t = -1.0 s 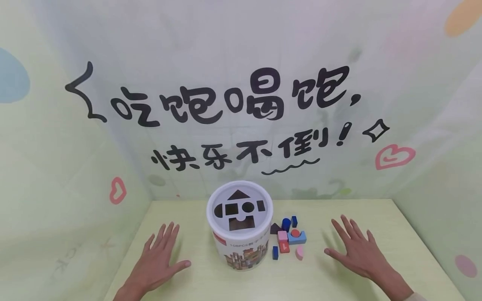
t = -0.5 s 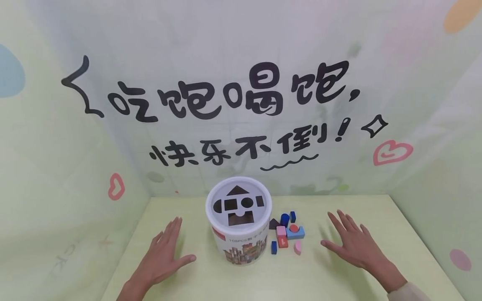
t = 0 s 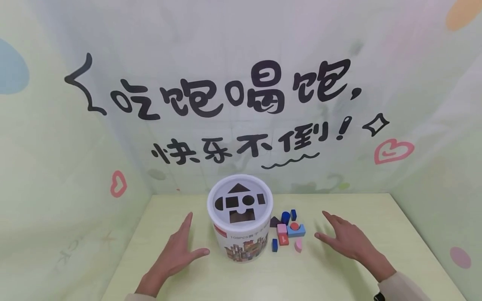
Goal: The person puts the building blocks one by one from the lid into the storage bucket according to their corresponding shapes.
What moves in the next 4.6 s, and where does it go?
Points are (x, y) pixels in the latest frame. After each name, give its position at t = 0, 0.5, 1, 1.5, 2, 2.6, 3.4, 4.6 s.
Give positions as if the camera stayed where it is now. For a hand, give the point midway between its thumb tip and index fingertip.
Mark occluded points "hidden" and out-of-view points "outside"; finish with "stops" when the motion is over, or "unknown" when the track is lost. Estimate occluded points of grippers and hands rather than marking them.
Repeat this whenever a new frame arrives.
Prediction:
pink semicircle block: (298, 245) (298, 245) (298, 245) (298, 245) (299, 244) (298, 243) (296, 224) (276, 195)
left hand: (193, 229) (201, 226) (210, 225) (218, 225) stops
right hand: (313, 223) (307, 228) (299, 238) (293, 243) (291, 244) (290, 243) (288, 224) (266, 196)

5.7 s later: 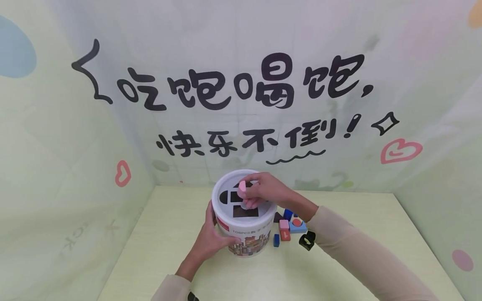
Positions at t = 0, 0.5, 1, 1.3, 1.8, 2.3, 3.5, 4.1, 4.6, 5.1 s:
pink semicircle block: (242, 186) (230, 191) (224, 193) (225, 193) hidden hidden hidden hidden hidden hidden
right hand: (234, 189) (221, 194) (216, 197) (217, 197) (233, 185) (260, 175) (286, 190) (282, 200) (280, 207) (278, 212)

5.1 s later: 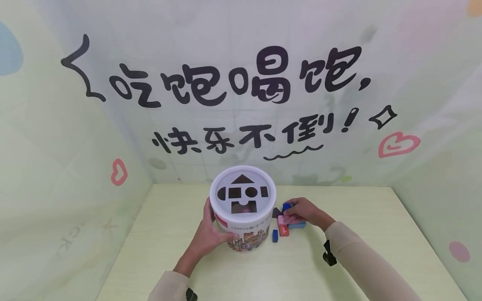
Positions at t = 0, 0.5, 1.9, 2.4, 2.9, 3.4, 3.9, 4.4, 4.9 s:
dark blue cylinder block: (287, 208) (287, 206) (283, 198) (283, 192) (287, 182) (280, 179) (268, 182) (261, 186) (255, 188)
right hand: (277, 209) (277, 206) (274, 198) (273, 192) (278, 182) (271, 178) (259, 181) (252, 185) (246, 188)

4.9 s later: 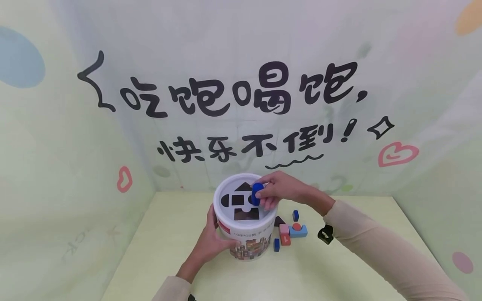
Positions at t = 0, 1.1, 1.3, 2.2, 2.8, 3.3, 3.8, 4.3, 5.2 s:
right hand: (248, 194) (253, 193) (258, 190) (284, 189) (289, 207) (293, 220) (294, 226) (294, 232) (296, 226)

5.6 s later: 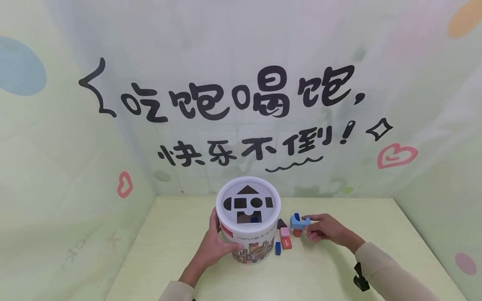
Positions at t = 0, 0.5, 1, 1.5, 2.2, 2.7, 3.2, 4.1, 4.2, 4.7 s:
light blue arch block: (300, 224) (298, 211) (299, 195) (293, 189) (276, 199) (263, 205) (255, 213) (248, 215) stops
right hand: (296, 223) (294, 211) (295, 195) (289, 190) (273, 200) (260, 206) (252, 212) (245, 216) stops

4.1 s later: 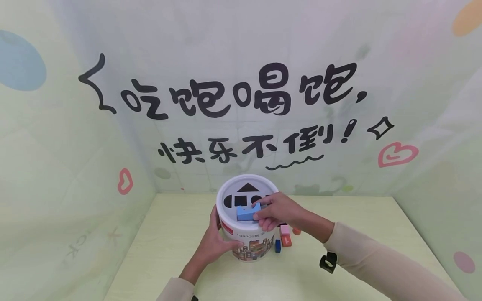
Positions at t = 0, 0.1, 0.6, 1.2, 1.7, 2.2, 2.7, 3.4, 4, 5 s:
right hand: (246, 215) (246, 215) (246, 214) (248, 212) (250, 209) (260, 196) (273, 185) (285, 189) (291, 197) (291, 213)

